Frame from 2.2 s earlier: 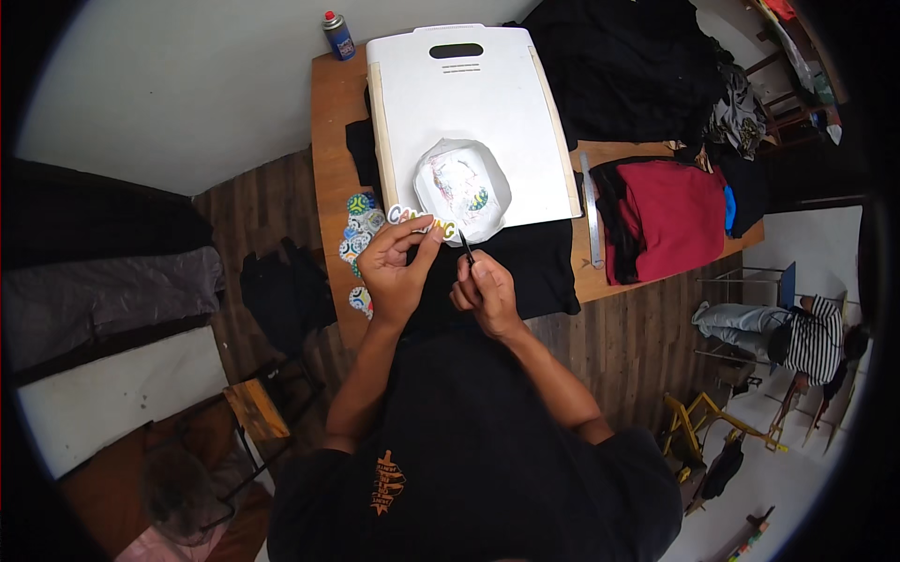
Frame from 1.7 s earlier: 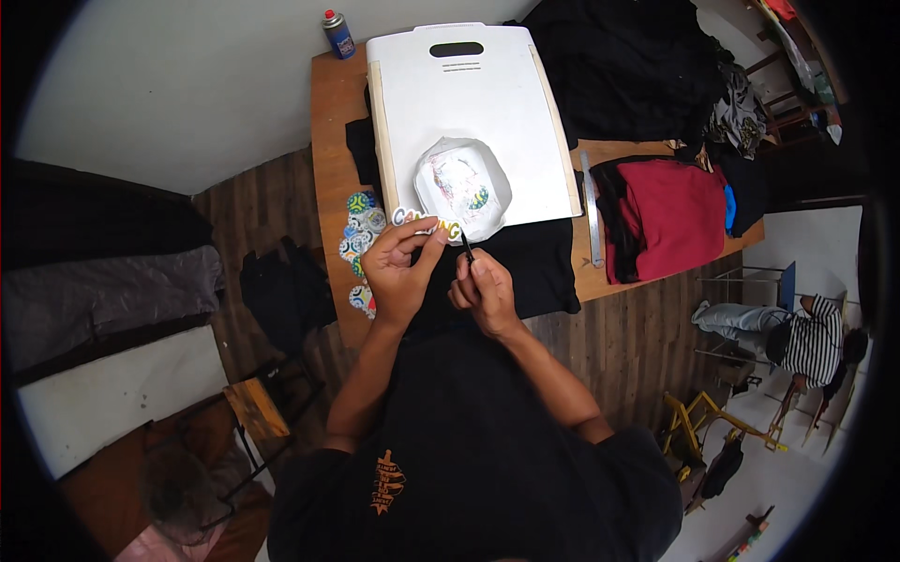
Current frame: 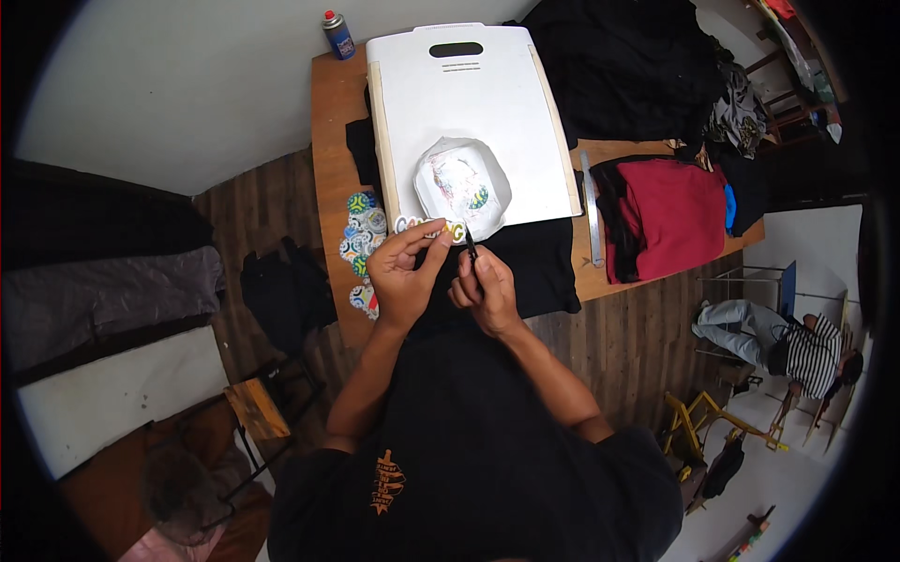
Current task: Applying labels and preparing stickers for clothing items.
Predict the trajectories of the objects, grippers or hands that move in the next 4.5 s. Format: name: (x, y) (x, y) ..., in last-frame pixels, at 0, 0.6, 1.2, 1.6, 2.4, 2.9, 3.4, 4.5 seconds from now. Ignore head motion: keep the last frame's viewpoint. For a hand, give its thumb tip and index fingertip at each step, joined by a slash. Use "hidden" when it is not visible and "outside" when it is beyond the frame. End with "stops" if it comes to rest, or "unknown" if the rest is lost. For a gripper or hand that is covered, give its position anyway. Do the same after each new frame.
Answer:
CAMPING lettered sticker: (430, 229) (433, 230) (432, 230) (432, 230) (440, 250) (441, 248) (440, 248) (430, 242)
left hand: (442, 235)/(436, 213) (444, 236)/(438, 214) (444, 236)/(437, 215) (443, 237)/(437, 215) (453, 240)/(452, 223) (452, 241)/(451, 223) (450, 240)/(451, 222) (440, 235)/(434, 213)

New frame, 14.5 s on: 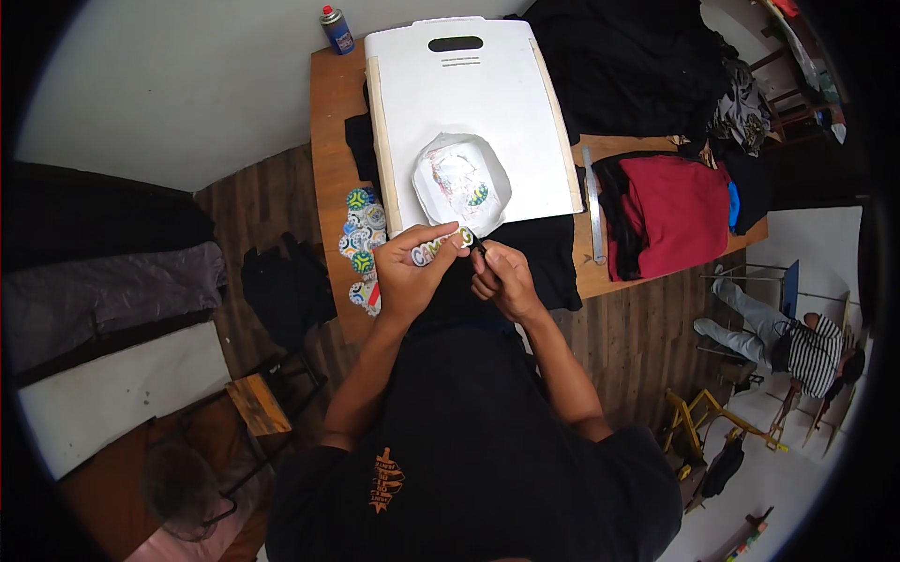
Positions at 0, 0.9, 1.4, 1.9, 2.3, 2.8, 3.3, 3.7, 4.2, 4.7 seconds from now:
dark thread snips: (482, 251) (484, 247) (491, 226) (474, 243) stops
right hand: (488, 244)/(476, 266) (491, 241)/(477, 264) (476, 230)/(460, 229) (476, 246)/(460, 258) (474, 248)/(460, 266) (476, 247)/(459, 261) (478, 246)/(454, 255) (477, 245)/(457, 259) (478, 246)/(464, 262) (483, 242)/(465, 261)

